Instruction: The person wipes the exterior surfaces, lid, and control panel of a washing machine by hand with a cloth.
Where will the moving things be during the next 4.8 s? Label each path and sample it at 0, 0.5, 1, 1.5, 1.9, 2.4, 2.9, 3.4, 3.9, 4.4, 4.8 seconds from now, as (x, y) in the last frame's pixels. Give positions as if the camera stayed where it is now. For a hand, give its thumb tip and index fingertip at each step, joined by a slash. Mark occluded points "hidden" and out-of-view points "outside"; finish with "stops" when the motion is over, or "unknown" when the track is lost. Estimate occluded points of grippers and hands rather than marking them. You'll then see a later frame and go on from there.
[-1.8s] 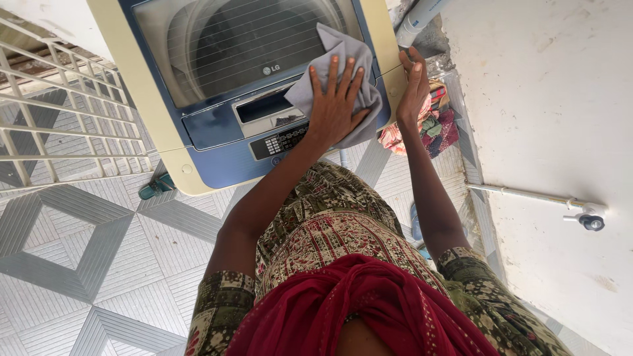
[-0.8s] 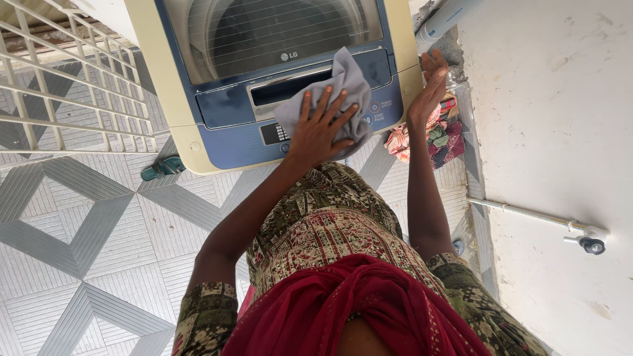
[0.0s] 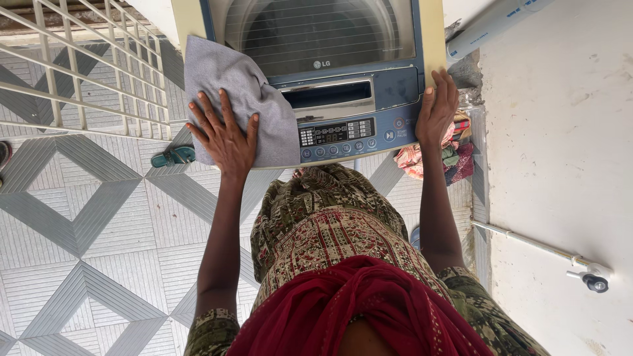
grey cloth: (237, 104) (215, 41) outside outside outside outside outside (327, 12) (274, 38) (227, 91) (236, 53)
left hand: (255, 115)/(220, 92) (229, 50)/(191, 24) outside outside outside outside (408, 27)/outside (331, 38)/outside (270, 81)/(256, 50) (182, 83)/(174, 62) (198, 85)/(193, 70)
right hand: (431, 87)/(435, 72) (423, 84)/(427, 75) (414, 85)/(424, 76) (395, 83)/(425, 55) (392, 81)/(422, 54) (392, 82)/(421, 55) (393, 85)/(421, 61) (395, 81)/(418, 64) (262, 39)/outside (223, 103)/(197, 63) (228, 39)/outside

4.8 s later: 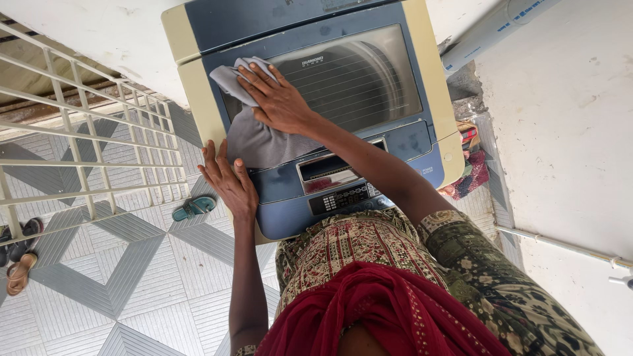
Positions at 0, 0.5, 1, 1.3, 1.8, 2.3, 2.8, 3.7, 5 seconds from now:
grey cloth: (262, 119) (366, 72) (413, 102) (422, 152) (350, 151) (261, 173) (264, 204) (441, 147) (411, 172)
left hand: (237, 159)/(228, 144) (242, 156)/(231, 142) (255, 166)/(233, 148) (250, 162)/(233, 148) (249, 158)/(233, 144) (226, 164)/(217, 141) (223, 172)/(220, 144) (245, 165)/(238, 148) (255, 164)/(245, 152)
right hand: (253, 108)/(239, 77) (366, 62)/(365, 29) (427, 105)/(433, 73) (425, 151)/(442, 123) (348, 151)/(359, 120) (252, 185)/(254, 149) (261, 218)/(252, 191) (440, 157)/(454, 127) (409, 183)/(413, 153)

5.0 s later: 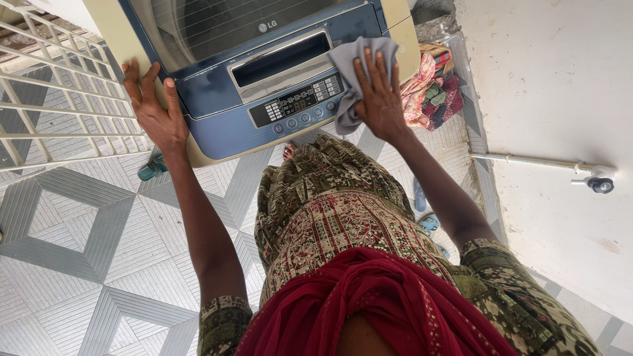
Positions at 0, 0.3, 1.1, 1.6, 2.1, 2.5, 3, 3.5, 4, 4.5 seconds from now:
grey cloth: (361, 81) (360, 78) (384, 66) (282, 95) (383, 59) (325, 73) (335, 60) (375, 38) stops
left hand: (168, 76)/(160, 67) (168, 77)/(157, 69) (169, 77)/(156, 68) (170, 76)/(158, 68) (169, 75)/(157, 68) (168, 74)/(156, 69) (169, 74)/(158, 66) (188, 74)/(184, 65) (304, 100)/(316, 82) (301, 101)/(316, 88)
right hand: (361, 96)/(361, 56) (355, 96)/(357, 56) (377, 81)/(377, 40) (273, 127)/(262, 87) (373, 76)/(375, 32) (309, 90)/(303, 52) (321, 71)/(313, 37) (364, 50)/(358, 11) stops

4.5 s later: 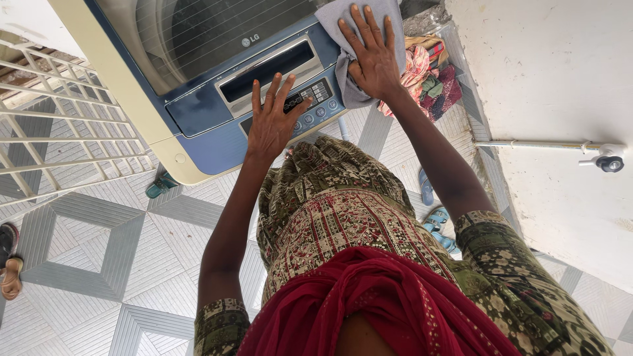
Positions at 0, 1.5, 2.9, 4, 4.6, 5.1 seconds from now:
left hand: (297, 115)/(311, 101) (306, 110)/(311, 103) (300, 111)/(309, 103) (320, 109)/(309, 98) (320, 117)/(314, 109) (321, 117)/(312, 111)

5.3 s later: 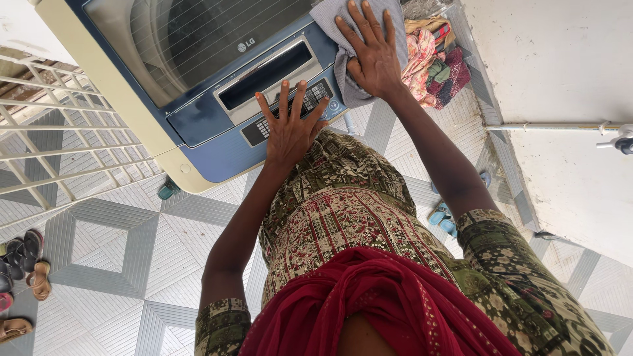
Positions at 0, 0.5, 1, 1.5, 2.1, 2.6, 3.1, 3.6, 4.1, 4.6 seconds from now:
grey cloth: (360, 45) (360, 47) (366, 46) (299, 91) (219, 142) (199, 131) (159, 98) (101, 43) outside outside
left hand: (327, 122)/(324, 102) (329, 122)/(325, 102) (297, 115)/(293, 100) (158, 147)/(159, 123) (143, 161)/(143, 134) (140, 162)/(127, 138) (137, 151)/(126, 134) (150, 132)/(148, 126) (156, 135)/(147, 128) (159, 131)/(145, 124)
right hand: (356, 59)/(340, 18) (356, 61)/(340, 20) (356, 56)/(346, 15) (287, 111)/(274, 76) (217, 176)/(185, 158) (186, 168)/(157, 147) (156, 134)/(119, 107) (93, 66)/(55, 39) outside outside

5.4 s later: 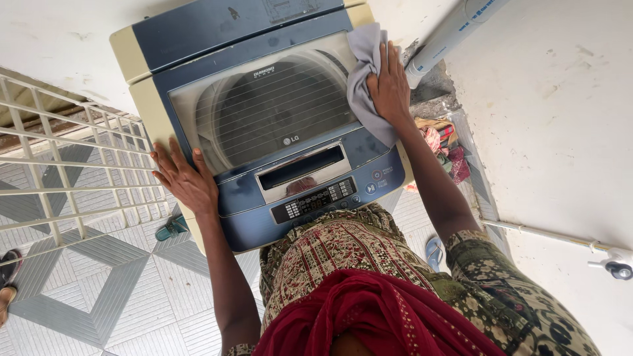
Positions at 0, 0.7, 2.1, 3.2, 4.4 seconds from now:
grey cloth: (373, 81) (370, 85) (194, 135) (363, 151) (399, 162)
left hand: (195, 148)/(171, 140) (204, 151)/(171, 143) (161, 175)/(141, 158) (154, 188)/(142, 166) (172, 163)/(171, 144)
right hand: (374, 75)/(386, 45) (366, 76)/(375, 46) (181, 159)/(162, 130) (350, 167)/(344, 135) (395, 179)/(392, 149)

